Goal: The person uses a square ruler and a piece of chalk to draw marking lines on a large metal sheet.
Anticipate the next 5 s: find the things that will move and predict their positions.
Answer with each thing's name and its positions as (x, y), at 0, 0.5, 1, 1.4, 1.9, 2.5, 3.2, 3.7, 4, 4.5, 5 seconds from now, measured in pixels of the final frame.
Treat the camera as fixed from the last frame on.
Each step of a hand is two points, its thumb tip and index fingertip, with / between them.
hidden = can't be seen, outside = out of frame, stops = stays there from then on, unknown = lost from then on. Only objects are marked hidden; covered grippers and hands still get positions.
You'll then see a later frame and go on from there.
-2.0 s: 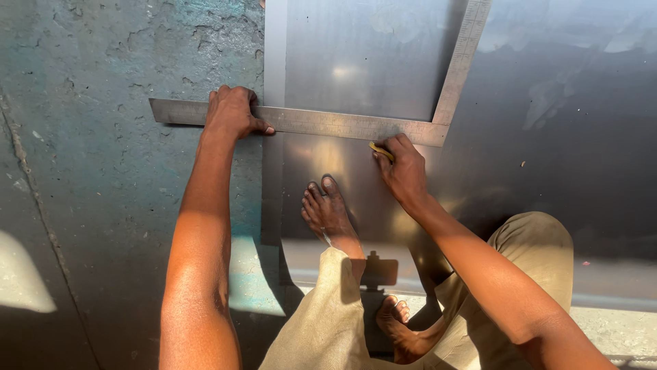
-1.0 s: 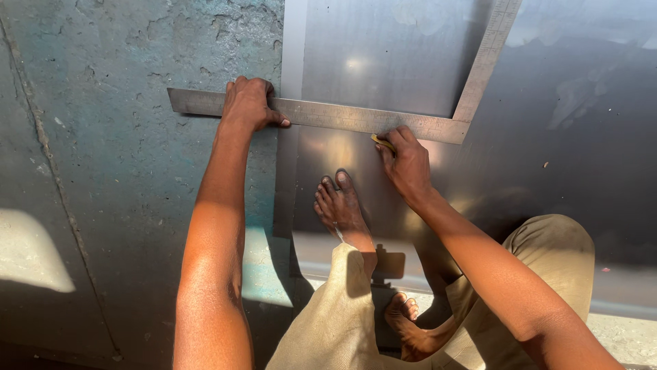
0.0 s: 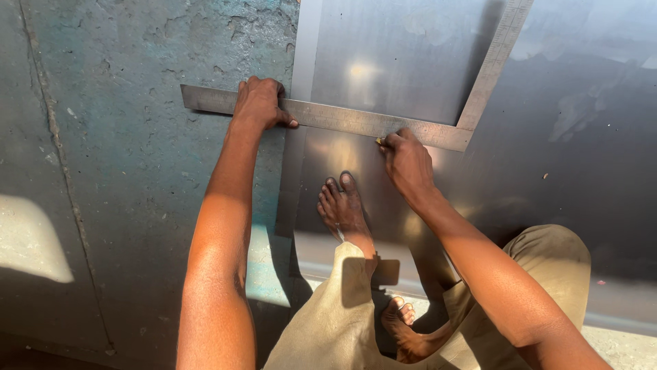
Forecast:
L-shaped steel square ruler: (370, 123) (372, 123) (372, 123) (373, 123) (371, 121) (369, 121) (372, 122) (370, 123) (371, 123) (375, 127) (605, 154)
small yellow chalk piece: (381, 141) (377, 144) (371, 139) (376, 187) (370, 139) (363, 139) (368, 151) (367, 143) (362, 139) (475, 151) outside
left hand: (296, 130)/(278, 100) (296, 128)/(281, 97) (297, 127)/(282, 99) (297, 125)/(279, 91) (298, 126)/(280, 94) (297, 128)/(281, 99) (299, 128)/(281, 96) (296, 128)/(280, 102) (296, 129)/(279, 102) (275, 119)/(257, 99) (550, 12)/outside
right hand: (384, 152)/(384, 150) (375, 150)/(376, 140) (373, 147)/(373, 141) (376, 165)/(378, 154) (373, 142)/(374, 139) (366, 145)/(368, 139) (370, 159)/(369, 160) (365, 147)/(367, 139) (366, 144)/(365, 140) (477, 154)/(475, 149) outside

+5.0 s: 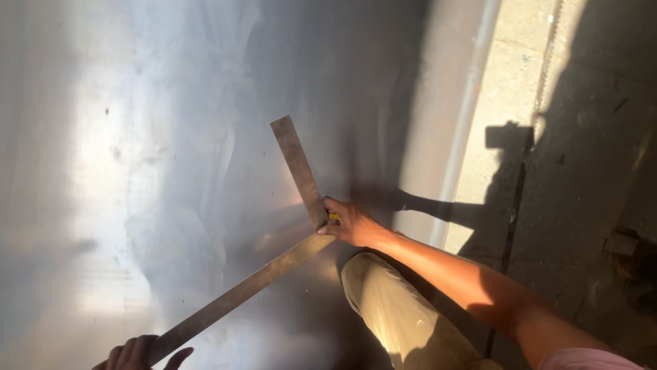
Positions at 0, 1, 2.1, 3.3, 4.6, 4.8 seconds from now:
L-shaped steel square ruler: (267, 274) (372, 197) (378, 183) (363, 182) stops
small yellow chalk piece: (333, 217) hidden (435, 229) (437, 228) (430, 202) (430, 202)
left hand: (181, 344)/(155, 339) (323, 200)/(316, 183) (322, 185)/(312, 170) (316, 186)/(309, 173) (315, 185)/(314, 168) (316, 185)/(318, 166)
right hand: (318, 231)/(324, 213) (473, 304)/(473, 296) (433, 231)/(436, 229) (435, 226)/(437, 223) (433, 204)/(433, 205) (424, 231)/(425, 230)

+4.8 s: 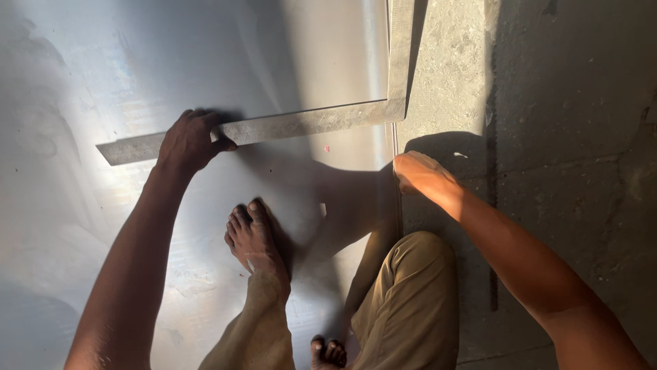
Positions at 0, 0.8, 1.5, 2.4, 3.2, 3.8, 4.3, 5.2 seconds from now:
L-shaped steel square ruler: (300, 123) (302, 124) (299, 124) (300, 123) (299, 123) (273, 128) (264, 134) (281, 134)
small yellow chalk piece: (389, 127) (389, 128) (388, 149) (380, 127) (380, 128) (409, 183) hidden hidden
left hand: (235, 148)/(230, 122) (233, 148)/(230, 126) (233, 144)/(234, 124) (233, 145)/(232, 129) (233, 145)/(231, 127) (138, 170)/(111, 145) (51, 184)/(29, 160) (105, 178)/(105, 145)
right hand: (393, 166)/(394, 164) (392, 128)/(390, 127) (388, 151)/(387, 143) (383, 129)/(385, 129) (383, 130)/(381, 125) (411, 184)/(413, 180) (328, 142)/(354, 114) (337, 145)/(337, 142)

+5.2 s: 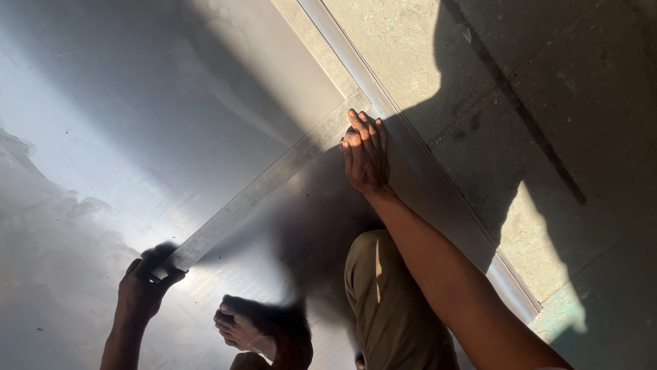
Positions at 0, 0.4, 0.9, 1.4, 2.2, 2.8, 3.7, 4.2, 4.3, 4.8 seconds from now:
small yellow chalk piece: hidden hidden (352, 142) (239, 227) (240, 226) (238, 229) (248, 234) (241, 228) (238, 227) (252, 236)
left hand: (184, 275)/(169, 249) (183, 274)/(169, 251) (192, 260)/(173, 240) (201, 253)/(183, 233) (207, 253)/(189, 237) stops
right hand: (347, 138)/(346, 135) (345, 138)/(343, 135) (336, 132)/(342, 131) (240, 231)/(235, 227) (242, 225)/(242, 225) (237, 231)/(233, 227) (247, 236)/(247, 234) (237, 231)/(235, 229) (240, 228)/(240, 227) (257, 240)/(257, 238)

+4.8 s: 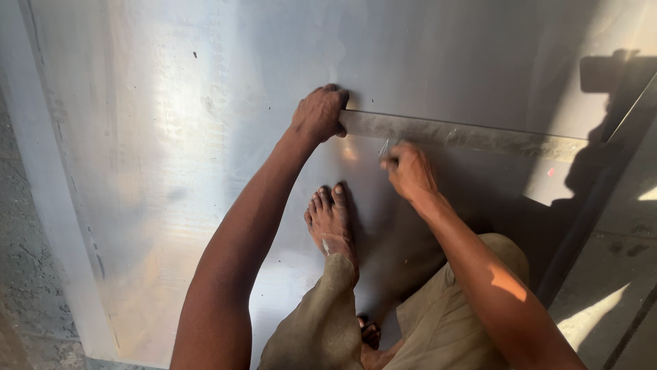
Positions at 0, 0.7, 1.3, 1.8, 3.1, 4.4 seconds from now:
L-shaped steel square ruler: (505, 141) (394, 129) stops
small yellow chalk piece: (384, 161) (409, 170) (433, 179) (391, 150) (388, 148) (376, 144)
left hand: (340, 134)/(343, 109) (277, 127)/(268, 102) stops
right hand: (384, 168)/(385, 166) (429, 170)/(430, 169) (426, 179)/(428, 170) (385, 155)/(387, 144) (381, 151)/(384, 142) (371, 149)/(373, 140)

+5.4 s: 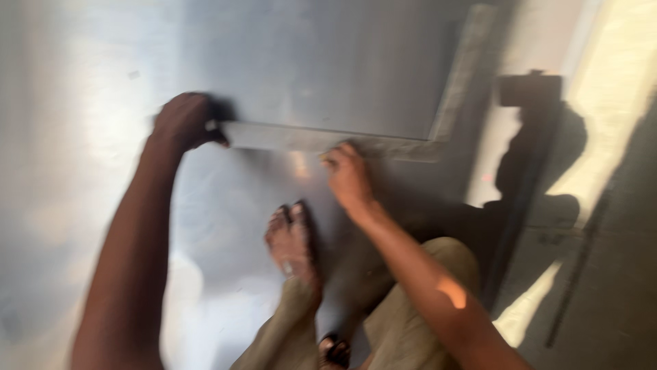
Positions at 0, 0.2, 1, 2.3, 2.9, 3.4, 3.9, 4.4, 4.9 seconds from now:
small yellow chalk piece: (327, 160) (328, 163) (330, 175) (306, 151) (314, 157) (306, 152) (308, 156) (303, 153) (311, 159)
left hand: (222, 149)/(216, 129) (237, 122)/(231, 100) (221, 142)/(217, 122) (224, 143)/(214, 124) stops
right hand: (324, 158)/(323, 155) (323, 208)/(323, 206) (330, 179)/(331, 170) (309, 156)/(311, 154) (310, 160)/(312, 149) (310, 158)/(312, 159) (304, 159)/(306, 151) (306, 158)/(306, 155) (308, 168)/(309, 160)

